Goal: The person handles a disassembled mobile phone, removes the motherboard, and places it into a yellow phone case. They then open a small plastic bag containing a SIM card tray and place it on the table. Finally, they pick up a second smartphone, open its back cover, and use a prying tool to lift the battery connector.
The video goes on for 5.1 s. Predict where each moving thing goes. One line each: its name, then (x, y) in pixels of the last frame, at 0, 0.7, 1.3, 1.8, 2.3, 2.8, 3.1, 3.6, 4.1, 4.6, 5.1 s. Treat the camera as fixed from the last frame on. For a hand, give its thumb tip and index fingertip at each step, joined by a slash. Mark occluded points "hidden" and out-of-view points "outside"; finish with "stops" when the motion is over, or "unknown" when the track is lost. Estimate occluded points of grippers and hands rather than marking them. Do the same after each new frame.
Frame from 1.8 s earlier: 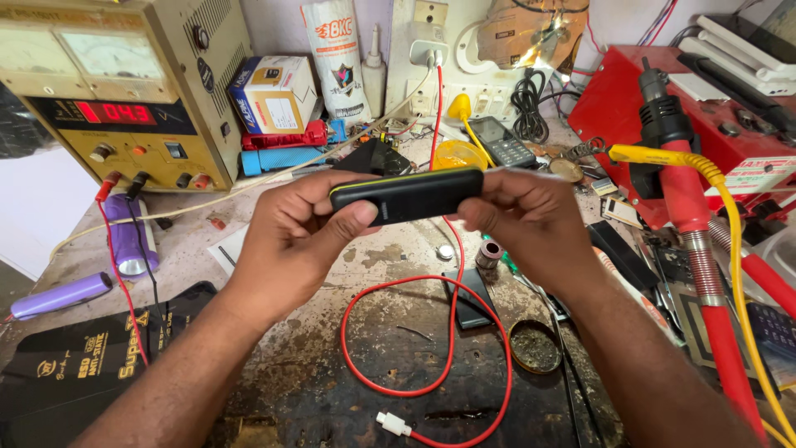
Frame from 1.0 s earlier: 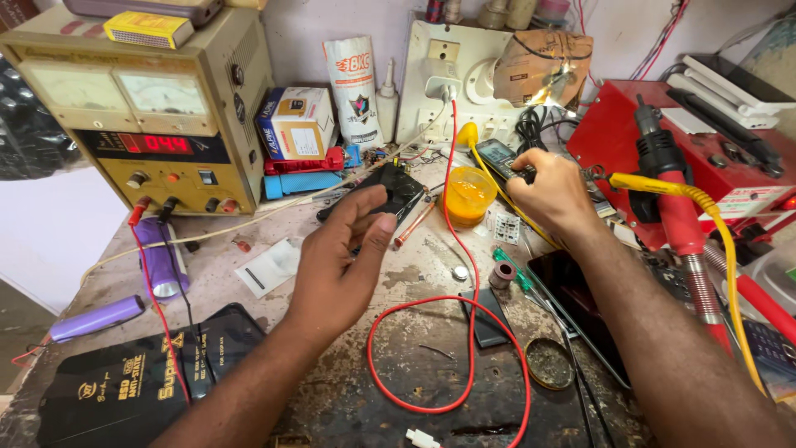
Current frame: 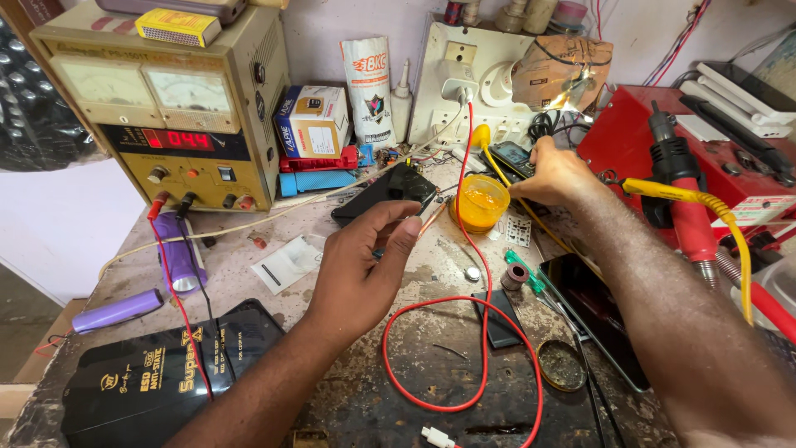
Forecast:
black phone with yellow-green trim: (515, 156) (522, 148) (523, 160) (522, 165) (564, 139) (784, 179) outside hidden hidden hidden hidden
dark keypad phone: (510, 169) (510, 169) (514, 174) (515, 175) (568, 143) outside hidden hidden hidden hidden hidden
left hand: (414, 226)/(414, 209) (413, 226)/(414, 212) (412, 225)/(413, 210) (416, 228)/(416, 216) (439, 221)/(437, 193) (725, 73)/(691, 96) outside unknown
right hand: (512, 194)/(540, 160) (528, 163)/(542, 138) (525, 184)/(546, 164) (518, 210)/(541, 165) (548, 159)/(588, 134) (785, 226)/outside unknown

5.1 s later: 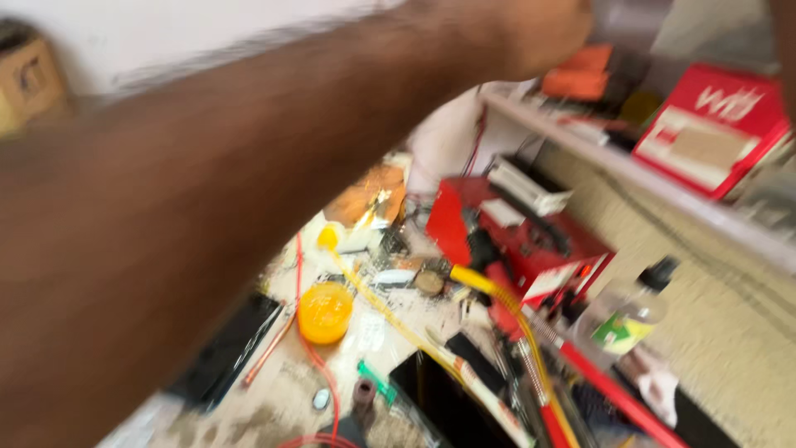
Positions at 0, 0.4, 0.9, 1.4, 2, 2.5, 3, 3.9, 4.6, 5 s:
red USB cable: (256, 355) (256, 355) (256, 355) (297, 389) (215, 313) (238, 370) (179, 334) stops
small orange screwdriver: (269, 347) (269, 347) (269, 347) (269, 347) (269, 347) (269, 347) (241, 319) (278, 348) (278, 361) (274, 366)
yellow flux jar: (325, 312) (325, 312) (325, 312) (325, 312) (325, 312) (325, 312) (325, 312) (300, 258) (295, 303) (295, 303)
flat black battery: (304, 346) (304, 346) (304, 346) (304, 346) (320, 377) (303, 399) (299, 386) (322, 374) stops
left hand: (554, 33)/(542, 32) (374, 179)/(381, 121) (293, 318)/(284, 273) (284, 372)/(270, 352) (78, 270)/(111, 264) (237, 352)/(225, 332) (229, 324)/(226, 318) (274, 353)/(264, 344) (248, 392)/(259, 375) (240, 400)/(246, 376)

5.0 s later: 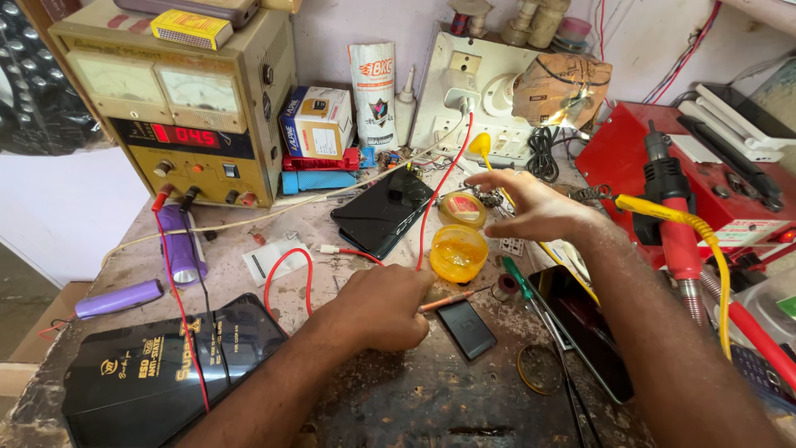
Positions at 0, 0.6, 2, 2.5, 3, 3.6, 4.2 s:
small orange screwdriver: (448, 300) (442, 298) (442, 288) (437, 247) (427, 265) (462, 276) (453, 279)
yellow flux jar: (458, 253) (458, 253) (468, 201) (463, 195) (480, 205) stops
yellow jar lid with red label: (463, 208) (468, 219) (467, 190) (475, 193) (482, 195) stops
left hand: (410, 321)/(413, 303) (410, 324)/(420, 302) (408, 315)/(417, 306) (418, 291)/(409, 273) (431, 285)/(417, 265) (477, 305)/(458, 286) (450, 278)/(455, 271)
right hand: (486, 234)/(464, 185) (481, 228)/(452, 193) (451, 222)/(452, 180) (459, 224)/(452, 173) (530, 222)/(538, 179) (590, 375)/(613, 332) (585, 344)/(583, 322)

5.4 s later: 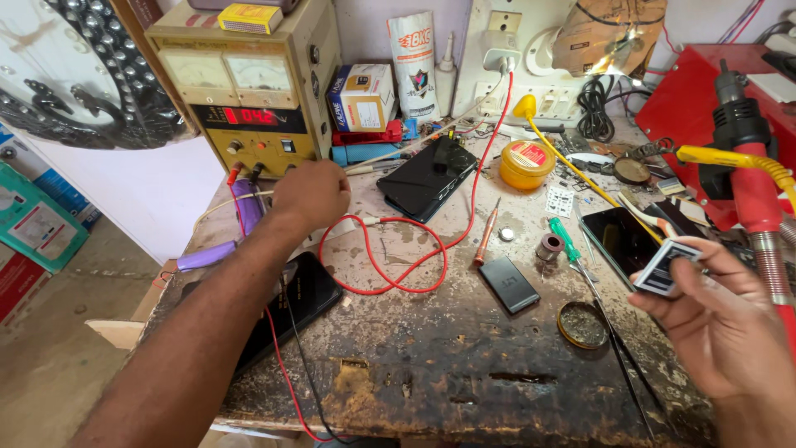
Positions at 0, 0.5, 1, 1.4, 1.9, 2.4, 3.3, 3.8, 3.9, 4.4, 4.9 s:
small silver and black battery: (667, 268) (586, 253) hidden hidden hidden (613, 269) (510, 270) (521, 262) (513, 264) (512, 271) (511, 276)
small clear plastic bag: hidden (522, 231) (531, 239) (512, 241) (537, 246) (541, 257) (513, 256) (523, 249) (515, 254) (515, 262) (511, 268)
left hand: (346, 196)/(343, 189) (492, 215)/(496, 212) (516, 241)/(512, 217) (513, 248)/(515, 215) (515, 257)/(513, 231) (527, 269)/(523, 274) (521, 255)/(526, 249) (510, 233)/(516, 230) (511, 235)/(516, 231) (508, 252)/(514, 239) (507, 249)/(498, 225)
right hand: (684, 262)/(672, 241) (560, 262)/(551, 242) (560, 262)/(572, 241) (527, 265)/(535, 246) (582, 239)/(577, 243) (591, 228)/(581, 222) (540, 248)/(536, 234) (550, 236)/(542, 230) (540, 246)/(534, 237) (538, 260)/(533, 245) (540, 275)/(525, 268)

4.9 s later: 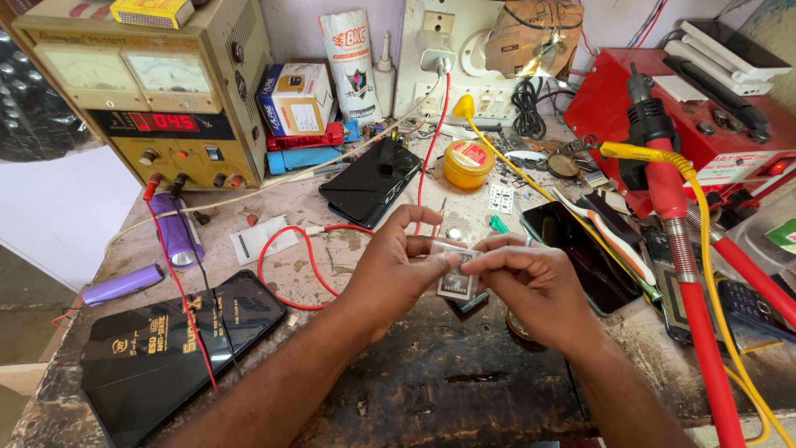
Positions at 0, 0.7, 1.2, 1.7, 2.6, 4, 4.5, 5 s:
small silver and black battery: (456, 279) (428, 302) stops
flat black battery: (469, 304) (459, 283) (542, 241) (536, 243) (532, 242) (523, 214) (489, 218) (482, 235)
small clear plastic bag: (455, 271) (428, 301) stops
frosted white pouch with black stripe: (264, 239) (280, 236) (284, 203) (463, 223) (472, 251) (466, 259) (458, 264) (460, 274)
left hand: (452, 251)/(443, 227) (270, 229)/(271, 214) (282, 214)/(278, 193) (464, 228)/(461, 207) (451, 256)/(466, 177) (477, 255)/(475, 231) (472, 242)/(475, 232) (458, 228)/(467, 246)
right hand: (485, 273)/(471, 268) (451, 308)/(461, 251) (560, 222)/(556, 212) (483, 245)/(488, 221) (490, 237)/(488, 240) (539, 206)/(567, 178) (501, 215)/(510, 198) (506, 227)/(509, 205)

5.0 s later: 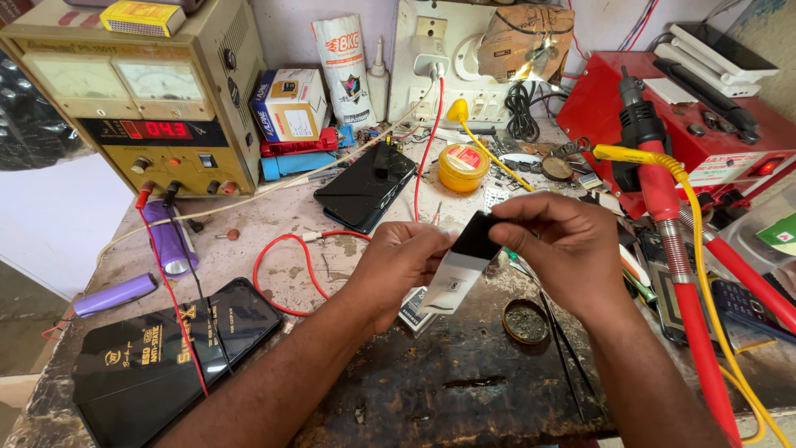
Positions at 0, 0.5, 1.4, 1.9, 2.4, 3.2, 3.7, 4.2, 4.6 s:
small silver and black battery: (415, 312) (415, 312) (415, 312) (415, 312) (415, 312) (425, 309) (428, 308) stops
flat black battery: (473, 243) (438, 273) (465, 272) (456, 266) (466, 247) (489, 297) (485, 307) stops
small clear plastic bag: (415, 312) (415, 312) (415, 312) (415, 312) (415, 312) (426, 309) (429, 308) stops
frosted white pouch with black stripe: (451, 281) (447, 258) (465, 265) (456, 261) (466, 245) (489, 296) (485, 306) stops
left hand: (449, 235)/(459, 253) (441, 216)/(456, 228) (440, 234)/(460, 235) (452, 235)/(452, 227) (450, 242)/(450, 203) (401, 338)/(418, 308) (404, 328)/(413, 317) (412, 310)/(411, 291) (436, 351)/(428, 310)
right hand: (498, 233)/(499, 211) (466, 271)/(480, 232) (488, 253)/(484, 238) (479, 270)/(477, 257) (481, 251)/(483, 225) (502, 294)/(495, 255) (497, 308)/(482, 294) (500, 308)/(484, 294) (496, 314)/(480, 300)

